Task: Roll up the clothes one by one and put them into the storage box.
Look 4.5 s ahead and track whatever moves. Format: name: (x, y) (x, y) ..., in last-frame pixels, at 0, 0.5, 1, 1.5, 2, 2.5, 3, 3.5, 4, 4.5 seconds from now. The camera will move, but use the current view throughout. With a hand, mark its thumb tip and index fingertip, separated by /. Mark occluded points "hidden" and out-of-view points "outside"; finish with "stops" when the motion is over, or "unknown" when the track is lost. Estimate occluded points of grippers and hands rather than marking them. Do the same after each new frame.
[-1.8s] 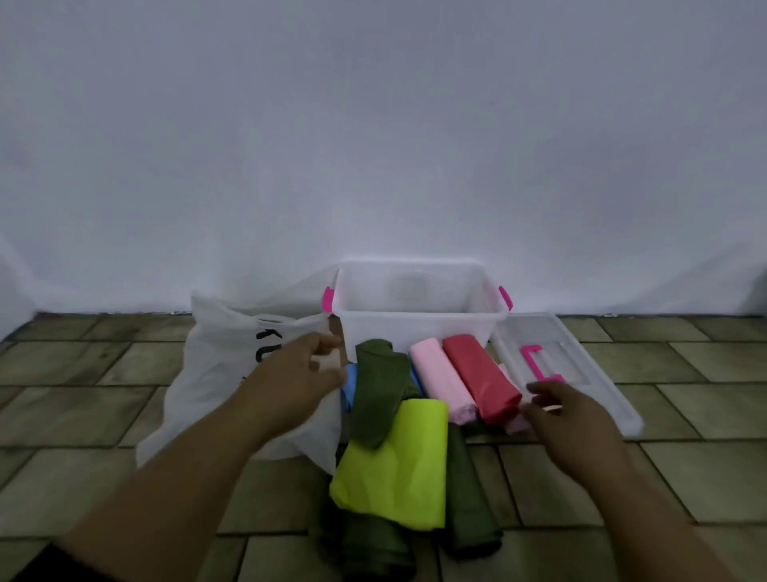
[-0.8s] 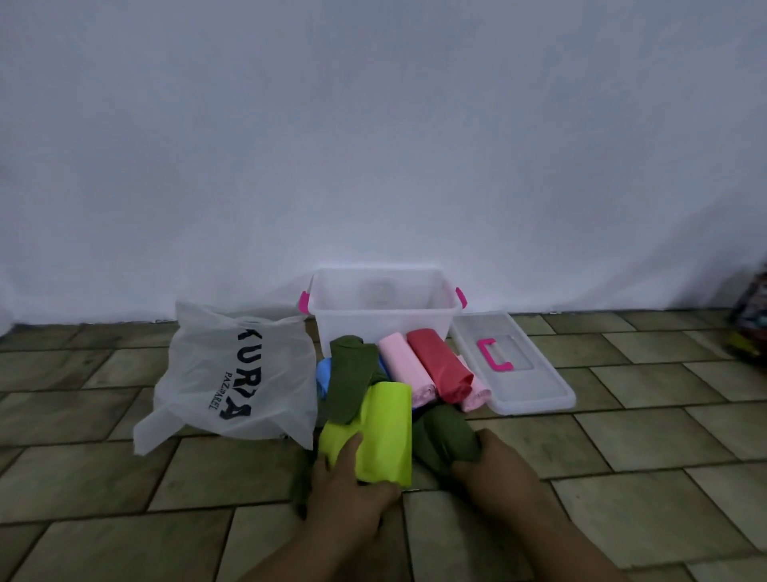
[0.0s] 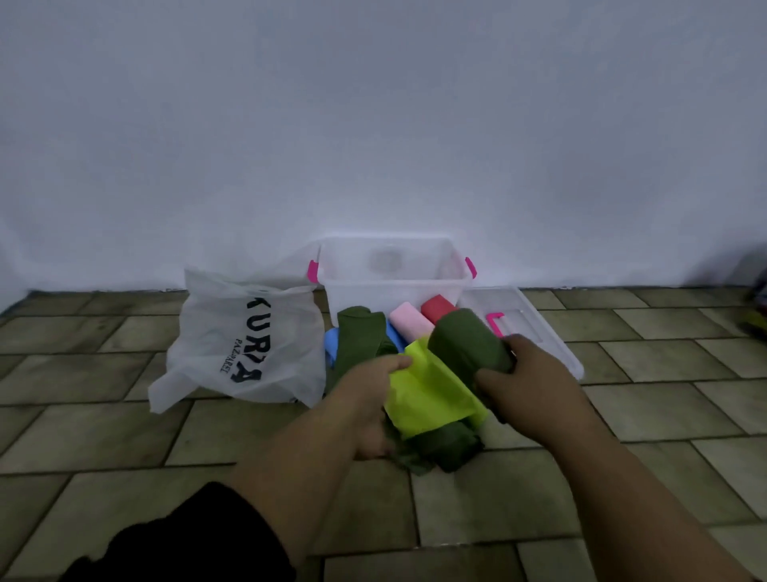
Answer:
dark green cloth roll: (469, 346) (342, 494) (349, 475) (315, 510) (314, 496) (313, 473) (307, 459) (313, 501) (309, 495) (326, 495)
dark green cloth roll: (441, 446) (425, 458) stops
white printed plastic bag: (246, 342) (246, 342) (246, 342) (246, 342) (246, 342) (238, 337) (230, 335) stops
left hand: (420, 358)/(430, 372) (327, 506)/(347, 452) (335, 503)/(340, 453) (317, 440)/(324, 450) (332, 433)/(323, 433) (312, 397)/(313, 363) (262, 385)/(256, 359) (361, 419)/(361, 441) (358, 403)/(351, 436) (358, 406)/(335, 470)
right hand: (479, 377)/(492, 363) (350, 520)/(334, 456) (338, 505)/(355, 422) (324, 519)/(309, 472) (279, 550)/(316, 468) (282, 550)/(319, 478) (285, 543)/(320, 479) (281, 532)/(323, 424) (277, 530)/(304, 452) (353, 497)/(329, 462)

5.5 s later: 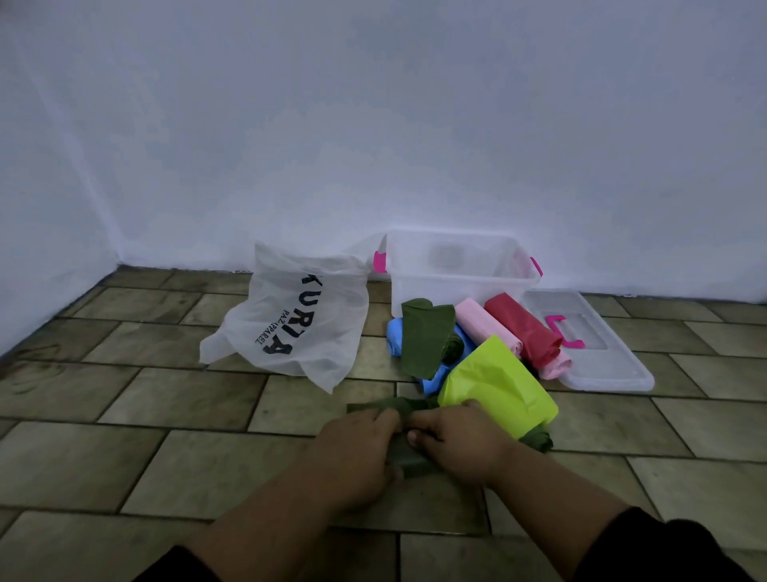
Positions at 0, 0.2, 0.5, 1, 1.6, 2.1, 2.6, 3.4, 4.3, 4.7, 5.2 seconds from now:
dark green cloth roll: (404, 446) (404, 441) (408, 438) (391, 433) (399, 455) (451, 267) (416, 270) (410, 272) stops
neon yellow cloth roll: (499, 385) (499, 385) (499, 385) (499, 385) (499, 385) (499, 385) (499, 385) (499, 385) (480, 406) (426, 347) (379, 460)
left hand: (407, 462)/(403, 429) (403, 444)/(399, 419) (396, 442)/(397, 413) (368, 400)/(357, 367) (403, 410)/(381, 383) (433, 230)/(406, 232) (424, 272)/(384, 243) (423, 271)/(381, 243) (406, 464)/(392, 398) (378, 374)/(412, 407) (421, 381)/(424, 394)
right hand: (407, 425)/(402, 424) (416, 453)/(411, 427) (419, 434)/(396, 408) (400, 443)/(396, 414) (397, 430)/(412, 437) (455, 254)/(439, 267) (421, 277)/(426, 279) (416, 281)/(421, 287) (500, 393)/(512, 378) (446, 381)/(456, 340) (408, 462)/(387, 407)

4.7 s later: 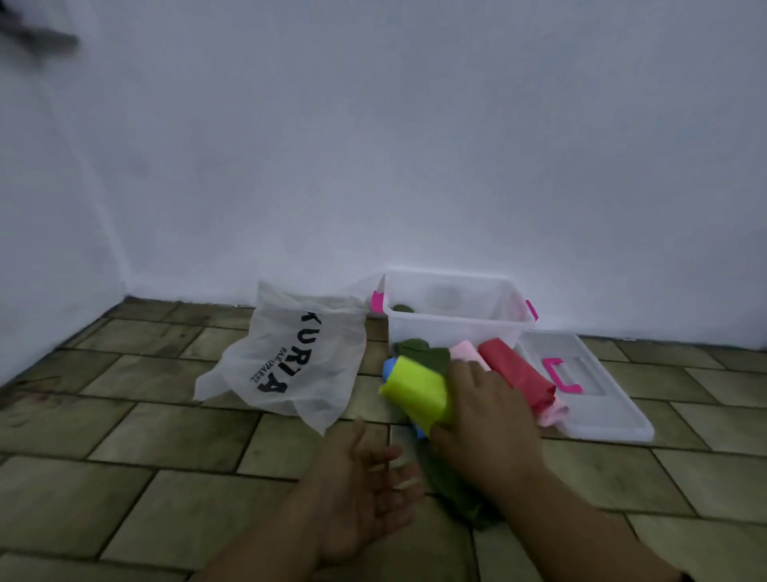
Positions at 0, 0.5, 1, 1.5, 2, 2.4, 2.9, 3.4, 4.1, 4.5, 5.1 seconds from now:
neon yellow cloth roll: (419, 391) (369, 510) (366, 492) (376, 527) (384, 523) (394, 511) (397, 486) (385, 474) (403, 481) (452, 306) (424, 312)
left hand: (369, 419)/(403, 454) (412, 427)/(416, 440) (402, 413)/(408, 446) (408, 427)/(402, 456) (402, 442)/(406, 428) (384, 483)/(385, 467) (390, 493)/(381, 459) (378, 457)/(354, 405) (415, 440)/(394, 403) (424, 286)/(398, 281) (421, 308)/(381, 282)
right hand: (436, 429)/(446, 387) (397, 514)/(378, 453) (339, 511)/(379, 446) (396, 549)/(387, 490) (415, 521)/(390, 493) (398, 488)/(384, 478) (411, 505)/(400, 473) (389, 484)/(388, 452) (395, 473)/(396, 464) (453, 308)/(454, 305) (429, 324)/(433, 328)

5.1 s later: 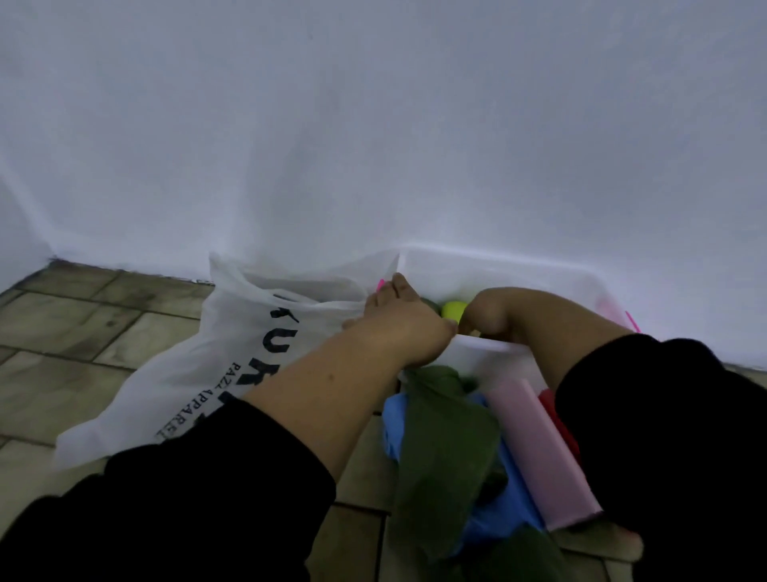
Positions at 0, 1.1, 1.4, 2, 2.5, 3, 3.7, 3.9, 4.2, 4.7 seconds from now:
dark green cloth roll: (515, 559) outside outside outside outside outside outside outside outside outside
left hand: (452, 317)/(392, 267) outside/(369, 579) outside outside outside outside outside outside outside outside/(439, 578)
right hand: (461, 336)/(467, 339) outside outside outside outside outside outside outside outside/(503, 565) outside/(567, 574)

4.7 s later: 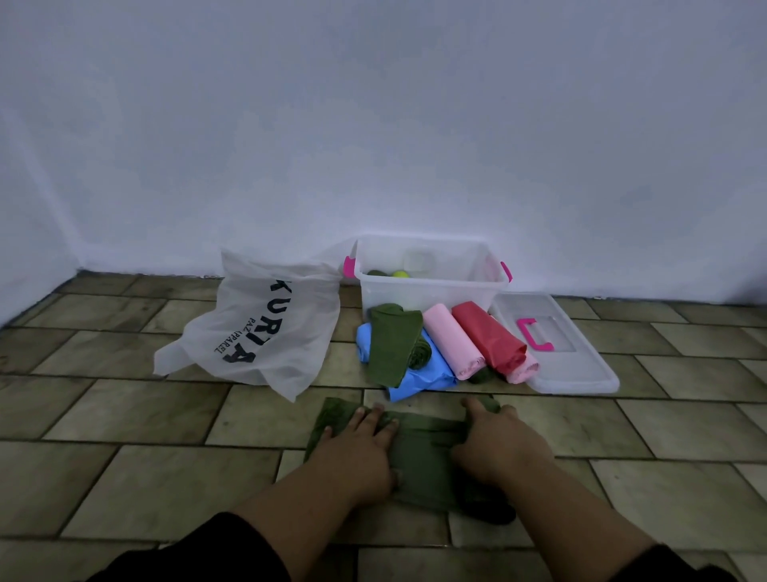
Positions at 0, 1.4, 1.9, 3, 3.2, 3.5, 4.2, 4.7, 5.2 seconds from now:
dark green cloth roll: (425, 461) (429, 461) (420, 466) (384, 448) (385, 443) (375, 442) (384, 434) (384, 441) (378, 435)
left hand: (400, 469)/(397, 412) (381, 461)/(387, 402) (371, 459)/(388, 402) (454, 495)/(424, 462) (433, 479)/(415, 479) (439, 497)/(410, 457) (397, 461)/(385, 448) (379, 446)/(365, 426) (370, 446)/(365, 420)
right hand: (455, 446)/(465, 392) (513, 477)/(460, 464) (497, 463)/(456, 465) (464, 461)/(431, 443) (467, 466)/(423, 451) (456, 454)/(415, 443) (427, 455)/(392, 428) (410, 451)/(378, 425) (387, 450)/(370, 413)

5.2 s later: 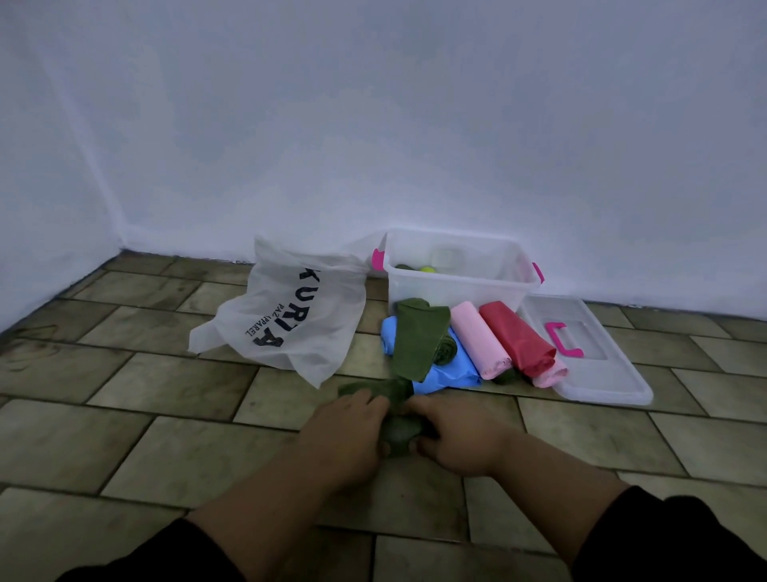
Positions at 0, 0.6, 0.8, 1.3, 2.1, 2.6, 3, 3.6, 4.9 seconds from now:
dark green cloth roll: (400, 427) (393, 429) (393, 441) (437, 343) (446, 273) stops
dark green cloth roll: (421, 337) (421, 337) (421, 337) (421, 337) (421, 337) (421, 337) (425, 340) (425, 379) (392, 393)
left hand: (392, 437)/(389, 411) (388, 416)/(349, 399) (388, 407)/(354, 392) (439, 291)/(407, 278) (426, 268)/(390, 239) (425, 265)/(391, 241) (421, 310)/(407, 300) (393, 324)/(368, 336) (372, 318)/(367, 303)
right hand: (409, 443)/(394, 405) (406, 426)/(406, 428) (396, 446)/(399, 446) (431, 334)/(424, 332) (456, 286)/(462, 289) (454, 281)/(457, 280) (447, 320)/(447, 325) (433, 373)/(423, 378) (415, 425)/(396, 385)

